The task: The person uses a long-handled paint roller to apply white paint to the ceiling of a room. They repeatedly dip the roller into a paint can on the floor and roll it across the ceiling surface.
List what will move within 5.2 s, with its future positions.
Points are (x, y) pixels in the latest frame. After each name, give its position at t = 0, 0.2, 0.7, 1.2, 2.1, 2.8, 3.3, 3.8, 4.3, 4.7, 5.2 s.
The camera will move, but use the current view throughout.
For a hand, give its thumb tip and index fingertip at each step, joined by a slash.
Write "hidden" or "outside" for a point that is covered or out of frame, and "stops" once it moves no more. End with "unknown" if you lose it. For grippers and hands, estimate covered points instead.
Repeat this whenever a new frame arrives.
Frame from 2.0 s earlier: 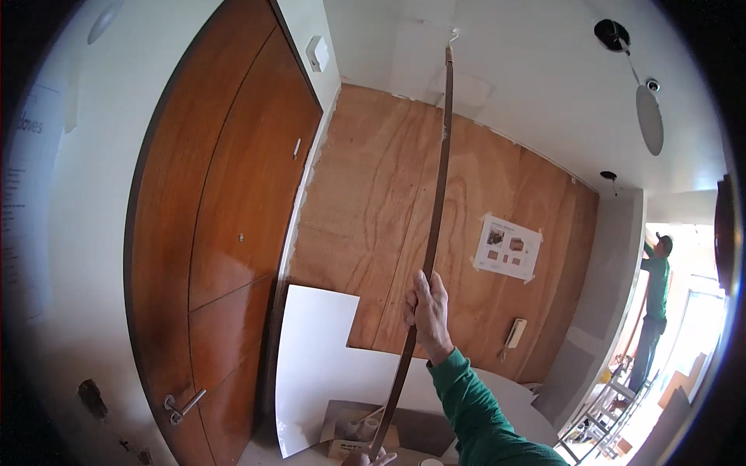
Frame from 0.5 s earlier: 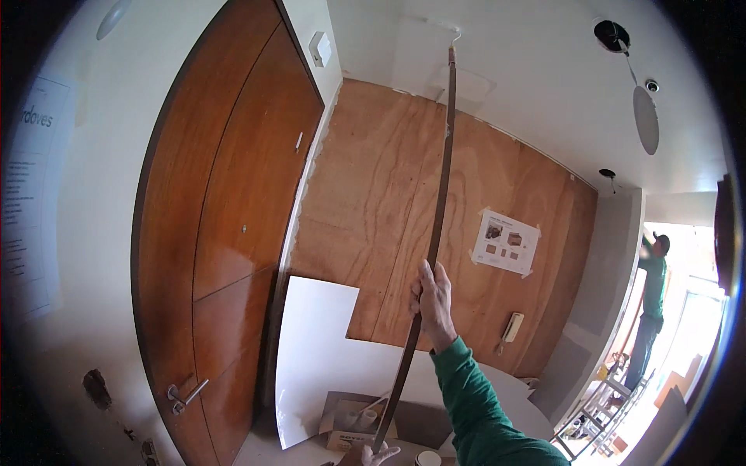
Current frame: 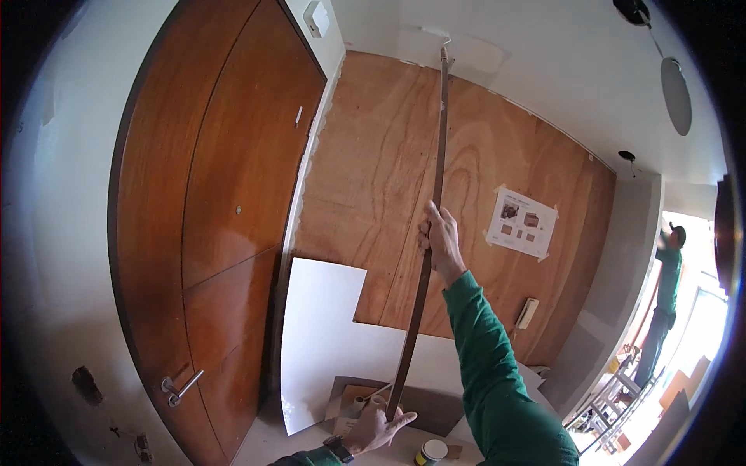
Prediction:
paint roller on a long wooden pole: (437, 196) (435, 187) (430, 176) (440, 192) (469, 203) (502, 214) (493, 210) (469, 208) (458, 198) (430, 203) (406, 173)
left hand: (414, 414)/(396, 430) (419, 395)/(404, 404) (428, 343)/(414, 362) (427, 386)/(412, 400) (397, 448)/(397, 449) (398, 454)/(401, 450) (407, 456)/(405, 453) (413, 455)/(408, 451) (425, 427)/(415, 435) (398, 439)/(385, 447) (386, 378)/(377, 385)
right hand: (428, 202)/(429, 216) (427, 190)/(426, 201) (424, 170)/(423, 180) (432, 196)/(432, 207) (451, 268)/(453, 284) (474, 305)/(472, 317) (471, 290)/(471, 303) (456, 253)/(457, 267) (446, 220)/(450, 235) (417, 232)/(420, 247) (401, 179)/(400, 190)

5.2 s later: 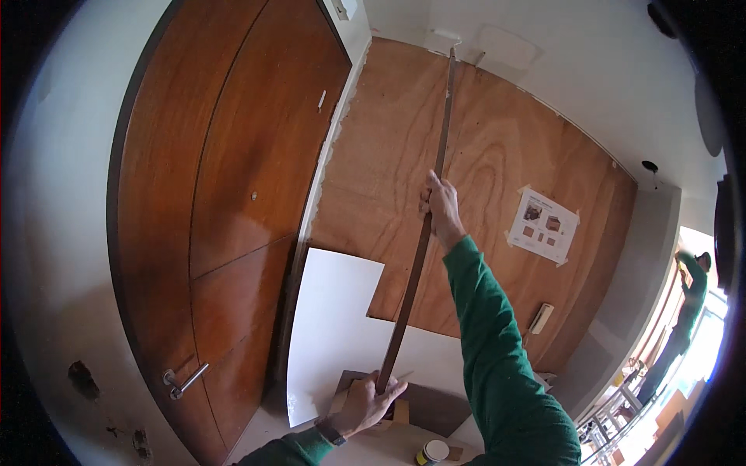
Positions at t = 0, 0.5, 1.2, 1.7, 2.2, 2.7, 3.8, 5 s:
paint roller on a long wooden pole: (439, 167) (430, 154) (431, 182) (449, 183) (456, 185) (414, 179) (391, 179) (395, 164)
left hand: (403, 384)/(393, 391) (404, 342)/(391, 349) (375, 426)/(365, 426) (364, 450)/(358, 443) (356, 454)/(350, 447) (344, 450)/(340, 443) (338, 401)/(336, 397) (354, 348)/(346, 357)
right hand: (432, 172)/(430, 185) (422, 156)/(421, 167) (416, 215)/(419, 232) (416, 256)/(421, 276) (405, 285)/(412, 304) (363, 272)/(373, 287) (370, 207)/(374, 221) (383, 170)/(385, 180)

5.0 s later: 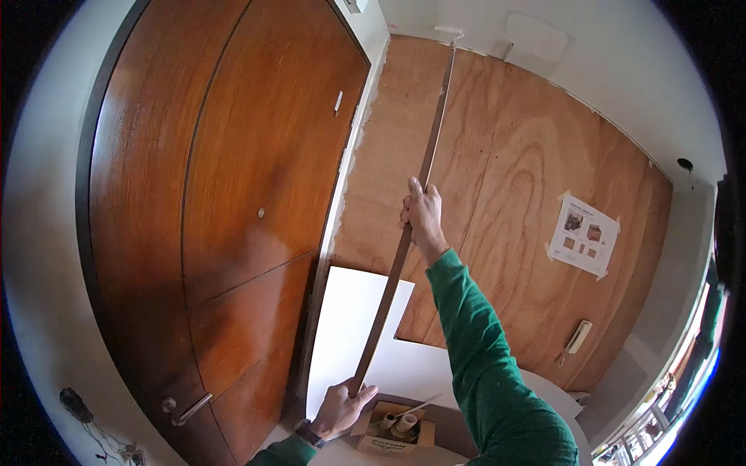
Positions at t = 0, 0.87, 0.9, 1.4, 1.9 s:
paint roller on a long wooden pole: (425, 172) (392, 178) (387, 178) (381, 168) (432, 196)
left hand: (375, 389)/(366, 397) outside outside outside outside
right hand: (412, 180)/(414, 192) (334, 268)/(350, 288) (330, 272)/(346, 292) (272, 334)/(297, 342) (332, 350)/(350, 355)

